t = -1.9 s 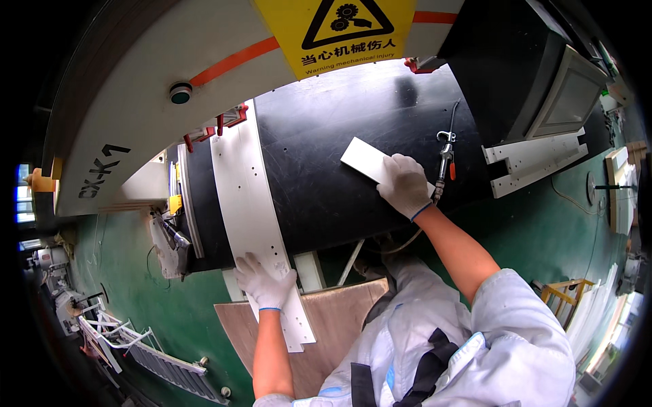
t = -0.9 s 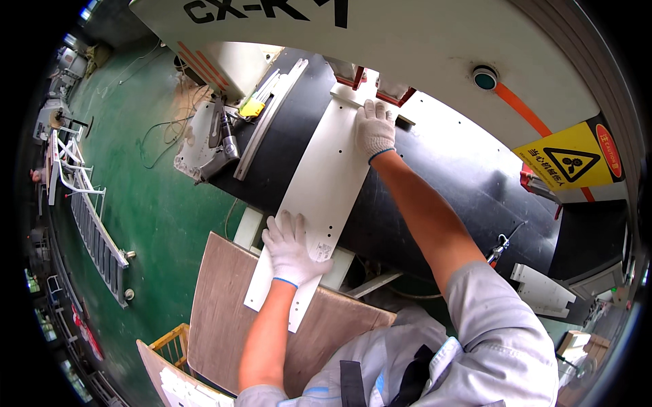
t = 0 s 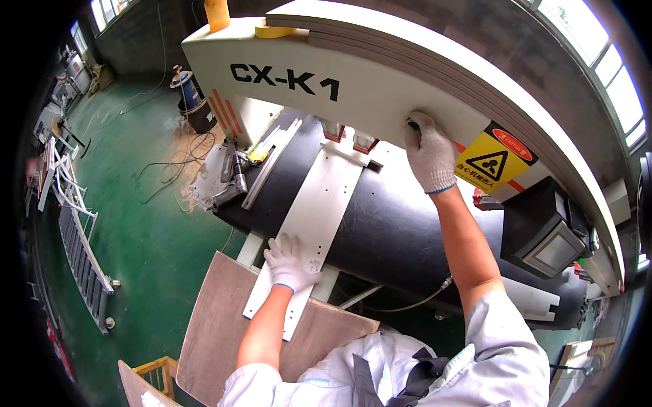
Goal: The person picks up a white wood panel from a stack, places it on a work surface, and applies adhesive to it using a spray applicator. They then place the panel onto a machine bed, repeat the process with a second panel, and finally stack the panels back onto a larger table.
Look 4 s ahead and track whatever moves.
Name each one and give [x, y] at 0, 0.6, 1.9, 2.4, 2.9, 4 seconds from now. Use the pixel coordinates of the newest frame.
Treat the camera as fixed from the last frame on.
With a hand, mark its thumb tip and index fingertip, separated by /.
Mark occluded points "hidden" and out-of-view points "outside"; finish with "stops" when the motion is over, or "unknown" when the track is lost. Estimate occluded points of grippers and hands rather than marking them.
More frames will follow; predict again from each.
bunch of long white drilled panels: [309, 219] [312, 217] [303, 234] [299, 246] [304, 242] [304, 240]
left hand: [318, 276]/[293, 236] [317, 274]/[293, 234] [311, 314]/[297, 300] [312, 316]/[301, 304] [316, 320]/[306, 304] [288, 324]/[276, 307]
right hand: [412, 128]/[415, 118] [421, 199]/[431, 182] [415, 267]/[413, 272] [420, 259]/[414, 273] stops

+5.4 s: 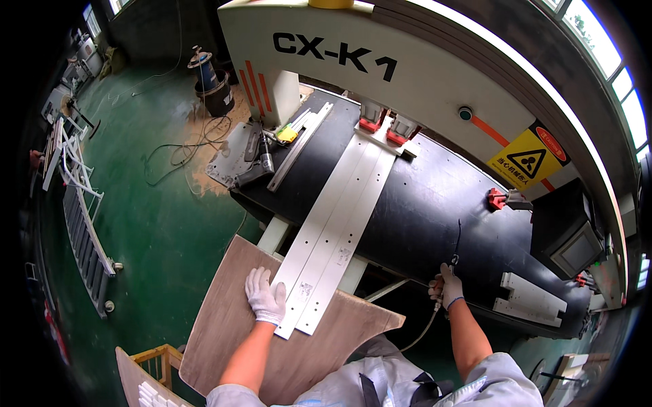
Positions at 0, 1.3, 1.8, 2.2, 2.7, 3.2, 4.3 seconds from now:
bunch of long white drilled panels: [334, 226] [303, 303] [310, 334] [313, 293] [351, 303] [368, 268] [368, 268]
air spray gun with hose: [453, 263] [460, 286] [361, 374] outside outside outside outside
left hand: [282, 285]/[267, 271] [275, 392]/[241, 356] [260, 376]/[256, 338] [307, 328]/[307, 307] [351, 359]/[356, 343] outside outside
right hand: [443, 263]/[439, 276] [409, 253]/[414, 255] [353, 287]/[359, 284] [385, 354]/[392, 349] [398, 369]/[404, 365] [374, 363]/[375, 358] [315, 395]/[315, 382]

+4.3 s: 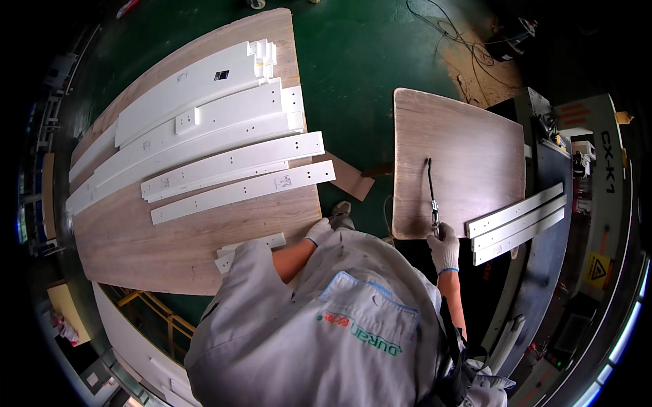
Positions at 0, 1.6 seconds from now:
air spray gun with hose: [435, 214] [502, 50]
left hand: [329, 236]/[324, 240] [428, 6]/[428, 9]
right hand: [431, 233]/[438, 226] [435, 119]/[448, 122]

